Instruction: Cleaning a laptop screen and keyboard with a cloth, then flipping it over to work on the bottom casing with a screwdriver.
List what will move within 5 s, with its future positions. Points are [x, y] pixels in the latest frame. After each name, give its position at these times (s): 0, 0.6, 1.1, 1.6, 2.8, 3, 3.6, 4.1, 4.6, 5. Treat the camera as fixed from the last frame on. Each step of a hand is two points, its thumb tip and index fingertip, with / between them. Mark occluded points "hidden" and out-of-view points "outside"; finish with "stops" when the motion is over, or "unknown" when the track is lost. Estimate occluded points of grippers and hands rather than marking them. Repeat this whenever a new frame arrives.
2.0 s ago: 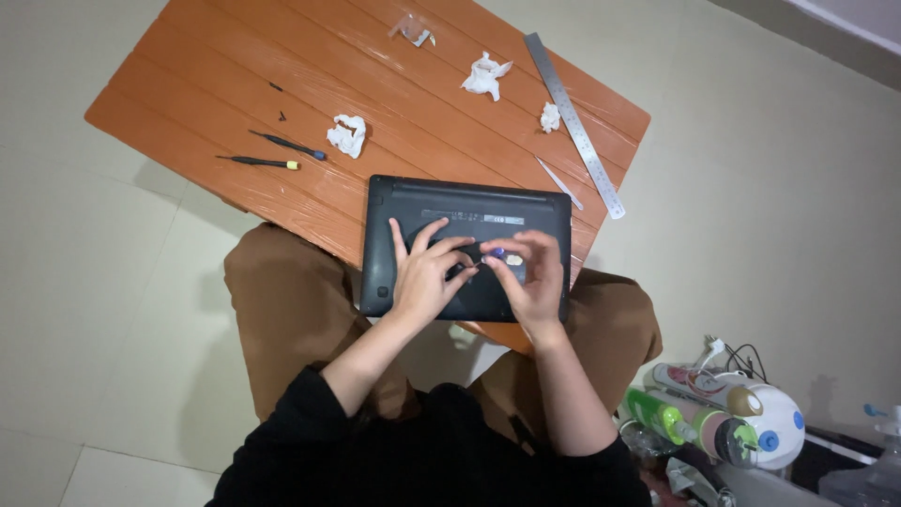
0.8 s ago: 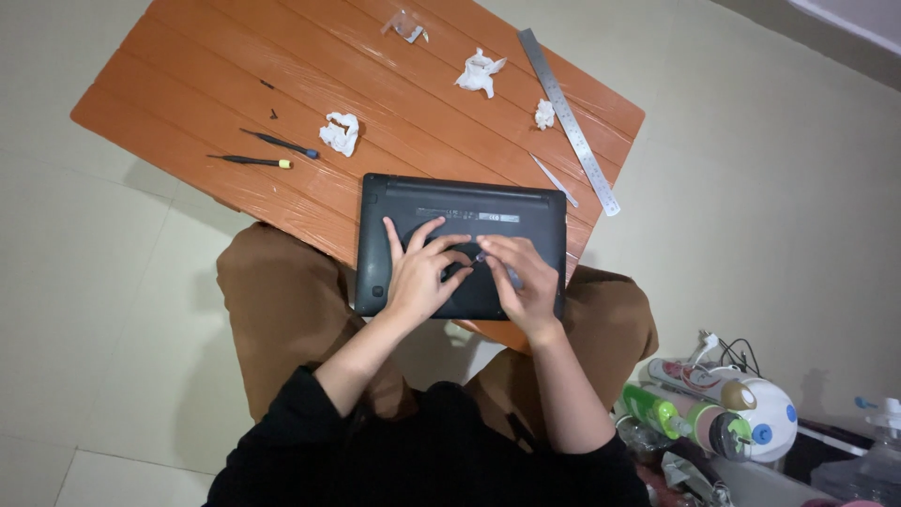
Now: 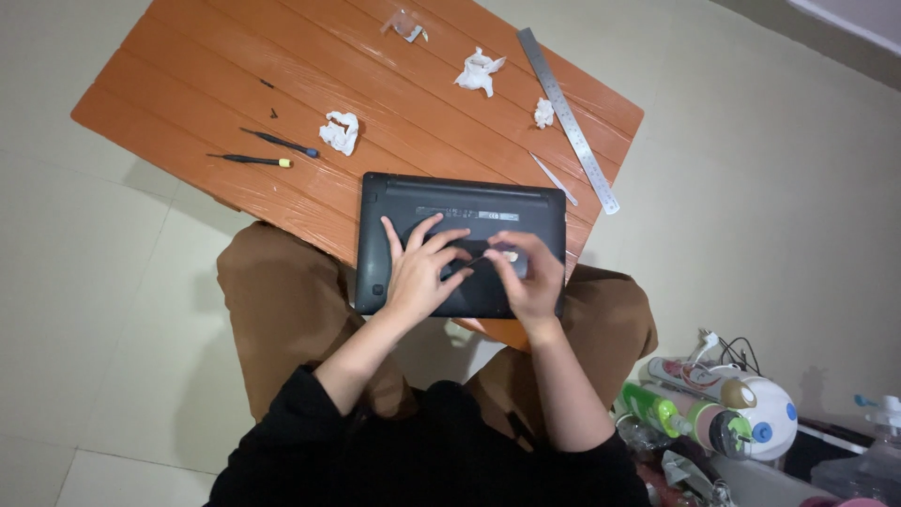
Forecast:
purple-handled screwdriver: [484, 256] [603, 267] [591, 260] [568, 257] [522, 262] [500, 278] [500, 271] [500, 265] [500, 259] [495, 258]
left hand: [468, 271]/[467, 262] [470, 283]/[468, 261] [470, 284]/[470, 268] [535, 311]/[535, 304] [469, 267]/[473, 266] [472, 272]/[475, 272] [466, 278]/[471, 277] [439, 242]/[446, 229] [453, 252]/[460, 247] [465, 259]/[466, 257]
right hand: [492, 252]/[505, 231] [632, 241]/[636, 223] [617, 234]/[618, 216] [597, 229]/[600, 212] [510, 263]/[505, 252] [485, 277]/[481, 268] [478, 274]/[475, 273] [477, 262]/[480, 261] stops

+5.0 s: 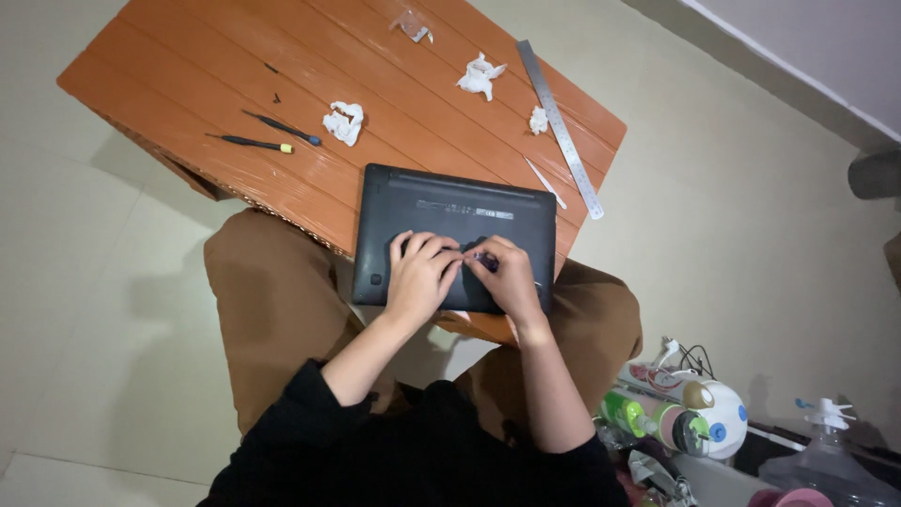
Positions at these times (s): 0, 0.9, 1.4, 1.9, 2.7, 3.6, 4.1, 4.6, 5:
purple-handled screwdriver: [489, 262] [491, 265] [495, 267] [535, 255] [500, 252] [494, 253] stops
right hand: [468, 265]/[468, 260] [471, 264]/[462, 256] [476, 262]/[468, 255] [542, 240]/[526, 227] [513, 242]/[498, 242] [491, 246]/[508, 236] [491, 245]/[506, 234] [487, 245]/[501, 236] [483, 245]/[500, 238]

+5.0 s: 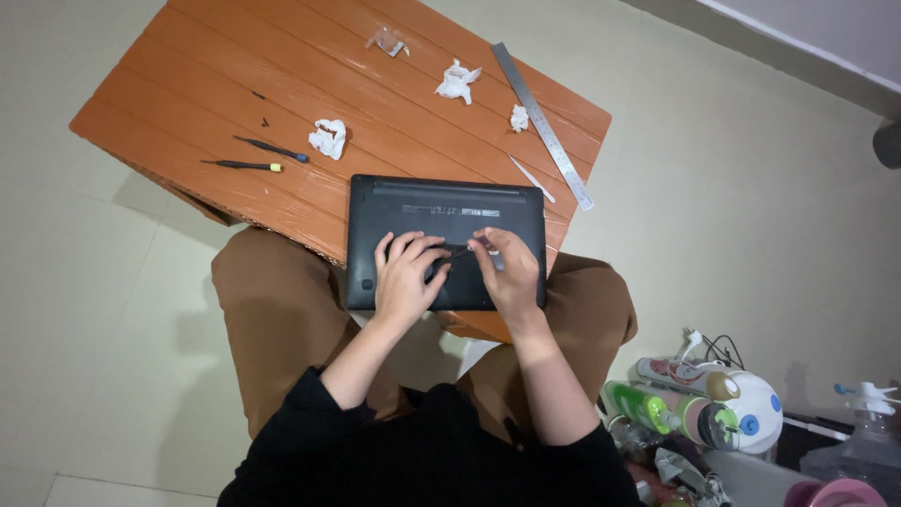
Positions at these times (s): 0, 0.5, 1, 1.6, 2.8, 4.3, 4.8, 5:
left hand: [447, 266]/[447, 259] [446, 268]/[446, 260] [438, 261]/[449, 254] [463, 263]/[456, 255] [468, 264]/[465, 256] [477, 260]/[474, 248] [471, 261]/[464, 252] [463, 261]/[456, 248]
right hand: [468, 242]/[482, 233] [466, 246]/[484, 237] [463, 250]/[472, 239] [459, 257]/[461, 245] [471, 258]/[475, 252] [479, 254]/[482, 245] [470, 257]/[478, 231] [473, 251]/[479, 227]

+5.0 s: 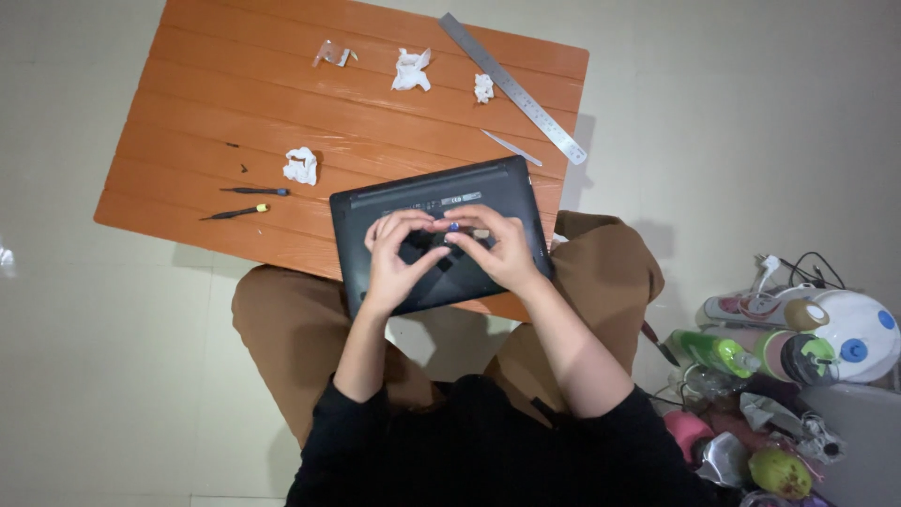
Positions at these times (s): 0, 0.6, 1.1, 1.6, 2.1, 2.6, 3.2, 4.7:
purple-handled screwdriver: [452, 228] [476, 214] [505, 195] [630, 181] [602, 182] [574, 184] [589, 210] [539, 257]
tiny black screw: [244, 169] [244, 169] [244, 169] [244, 169] hidden hidden hidden [459, 280]
left hand: [446, 247]/[436, 235] [443, 253]/[414, 215] [420, 234]/[407, 209] [198, 157]/[194, 153] [221, 146]/[217, 145] [244, 154]/[242, 154] [436, 256]/[435, 260] [455, 282]/[455, 279]
right hand: [445, 236]/[444, 212] [486, 198]/[490, 180] [532, 173]/[537, 157] [648, 165]/[653, 152] [619, 161]/[623, 147] [595, 157]/[596, 145] [604, 177]/[602, 164] [549, 237]/[542, 226]

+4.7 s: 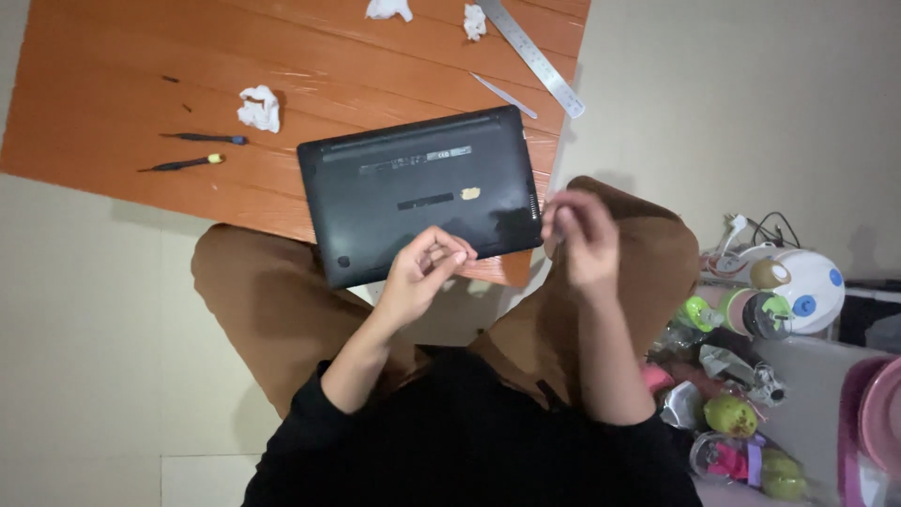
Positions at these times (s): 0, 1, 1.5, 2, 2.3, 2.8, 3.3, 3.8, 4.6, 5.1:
purple-handled screwdriver: [555, 232] hidden hidden hidden hidden hidden [547, 278] [549, 283] [551, 229] [542, 240]
tiny black screw: [467, 255] [454, 248] [438, 224] [484, 274] [484, 280] [500, 257] [493, 241] [493, 240] hidden hidden
left hand: [465, 259]/[465, 254] [444, 263]/[441, 233] [425, 229]/[417, 205] [472, 280]/[471, 249] [479, 285]/[478, 255] [472, 266]/[471, 246] [470, 258]/[475, 249] [476, 259]/[483, 246] stops
right hand: [567, 211]/[561, 198] [462, 318]/[456, 308] [481, 335]/[476, 334] [469, 323]/[470, 316] [481, 291]/[478, 280] [494, 265]/[494, 260] [492, 251]/[492, 249] [490, 248]/[491, 250] [540, 238]/[544, 216] [586, 230]/[560, 231]

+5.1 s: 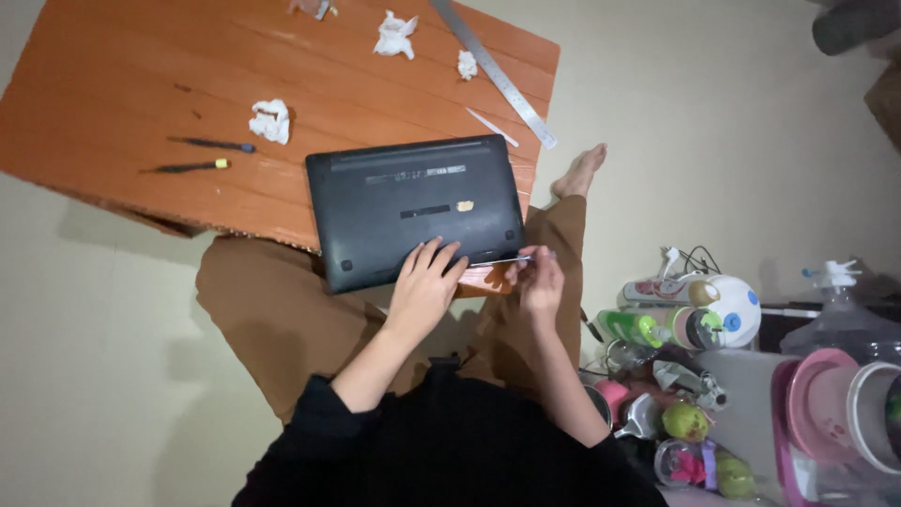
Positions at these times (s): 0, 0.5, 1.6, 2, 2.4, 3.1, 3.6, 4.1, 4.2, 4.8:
purple-handled screwdriver: [512, 259] [510, 258] [509, 260] [510, 262] [511, 261] [512, 262] [516, 262] [533, 269] [502, 273] [493, 263]
right hand: [550, 250]/[527, 252] [544, 249]/[520, 250] [538, 254]/[514, 255] [537, 256]/[511, 259] [539, 256]/[513, 259] [539, 257]/[513, 260] [543, 256]/[517, 258] [523, 262]/[507, 269] [499, 265]/[489, 265] [472, 265]/[473, 263]

